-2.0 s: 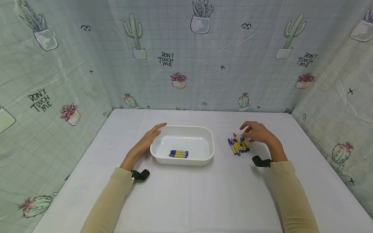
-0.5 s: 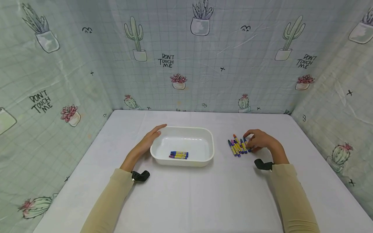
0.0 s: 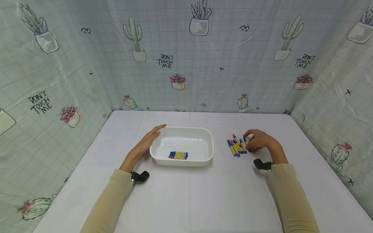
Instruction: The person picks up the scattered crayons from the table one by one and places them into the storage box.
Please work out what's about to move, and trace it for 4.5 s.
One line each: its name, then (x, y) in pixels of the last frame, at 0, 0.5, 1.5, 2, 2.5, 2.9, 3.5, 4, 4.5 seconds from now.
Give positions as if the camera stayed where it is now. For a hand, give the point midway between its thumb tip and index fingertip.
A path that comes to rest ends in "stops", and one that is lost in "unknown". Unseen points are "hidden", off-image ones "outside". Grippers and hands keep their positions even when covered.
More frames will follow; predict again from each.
blue crayon with yellow wrapper: (247, 144) (247, 144) (248, 141) (244, 138) (241, 136) (234, 134) (221, 128) (206, 128) (193, 132)
right hand: (244, 144) (244, 143) (245, 138) (241, 136) (238, 134) (232, 133) (218, 128) (202, 127) (188, 132)

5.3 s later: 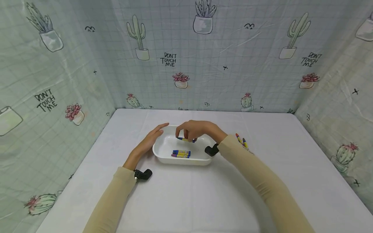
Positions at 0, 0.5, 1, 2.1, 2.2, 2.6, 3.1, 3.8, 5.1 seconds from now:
blue crayon with yellow wrapper: (185, 140) (183, 147) stops
right hand: (182, 140) (178, 147) (178, 149) (178, 149) (179, 149) (183, 141) (197, 134) (226, 131) (243, 142)

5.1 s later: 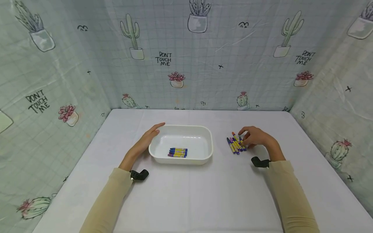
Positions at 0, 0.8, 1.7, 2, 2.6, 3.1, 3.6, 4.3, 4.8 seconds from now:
dark blue crayon with yellow wrapper: (242, 143) (244, 143) (243, 140) (244, 140) (242, 138) (240, 137) (236, 136) (224, 128) (209, 127)
right hand: (239, 140) (241, 142) (241, 140) (240, 139) (238, 137) (236, 136) (233, 134) (221, 127) (205, 126)

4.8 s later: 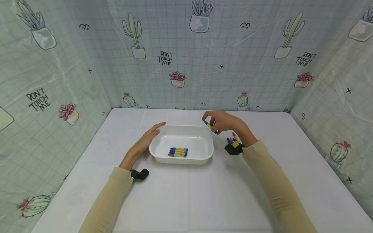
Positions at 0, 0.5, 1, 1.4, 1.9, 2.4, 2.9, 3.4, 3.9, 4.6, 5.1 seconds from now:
dark blue crayon with yellow wrapper: (210, 127) (193, 131) (184, 138) (180, 143) (179, 147) stops
right hand: (205, 126) (189, 131) (180, 138) (175, 144) (176, 147) (177, 147) (177, 148) (179, 143) (190, 134) (224, 129) (234, 132)

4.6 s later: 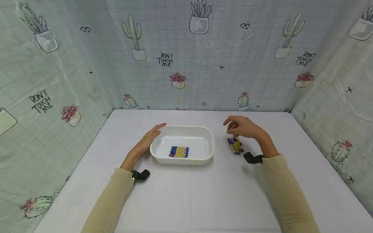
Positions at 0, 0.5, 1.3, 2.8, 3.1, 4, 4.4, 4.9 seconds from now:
red-orange crayon with yellow wrapper: (238, 140) (238, 140) (238, 138) (241, 138) (241, 137) (240, 135) (239, 132) (234, 130)
right hand: (224, 129) (234, 132) (235, 135) (238, 136) (239, 135) (237, 132) (236, 130) (232, 129)

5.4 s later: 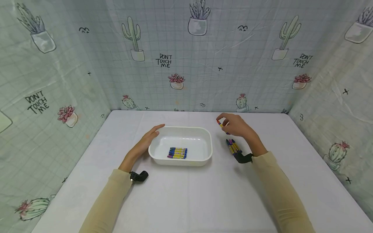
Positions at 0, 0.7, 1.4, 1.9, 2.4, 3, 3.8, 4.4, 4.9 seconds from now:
red-orange crayon with yellow wrapper: (223, 127) (197, 129) (182, 138) (178, 142) (178, 146) stops
right hand: (219, 125) (192, 129) (176, 139) (172, 142) (174, 147) (175, 148) (174, 147) (179, 137) (202, 130)

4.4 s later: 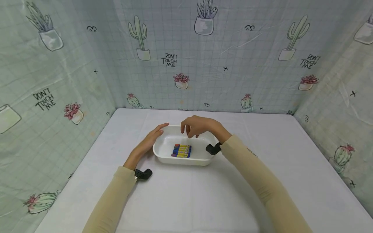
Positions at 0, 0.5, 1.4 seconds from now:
right hand: (184, 137) (207, 130) (237, 140)

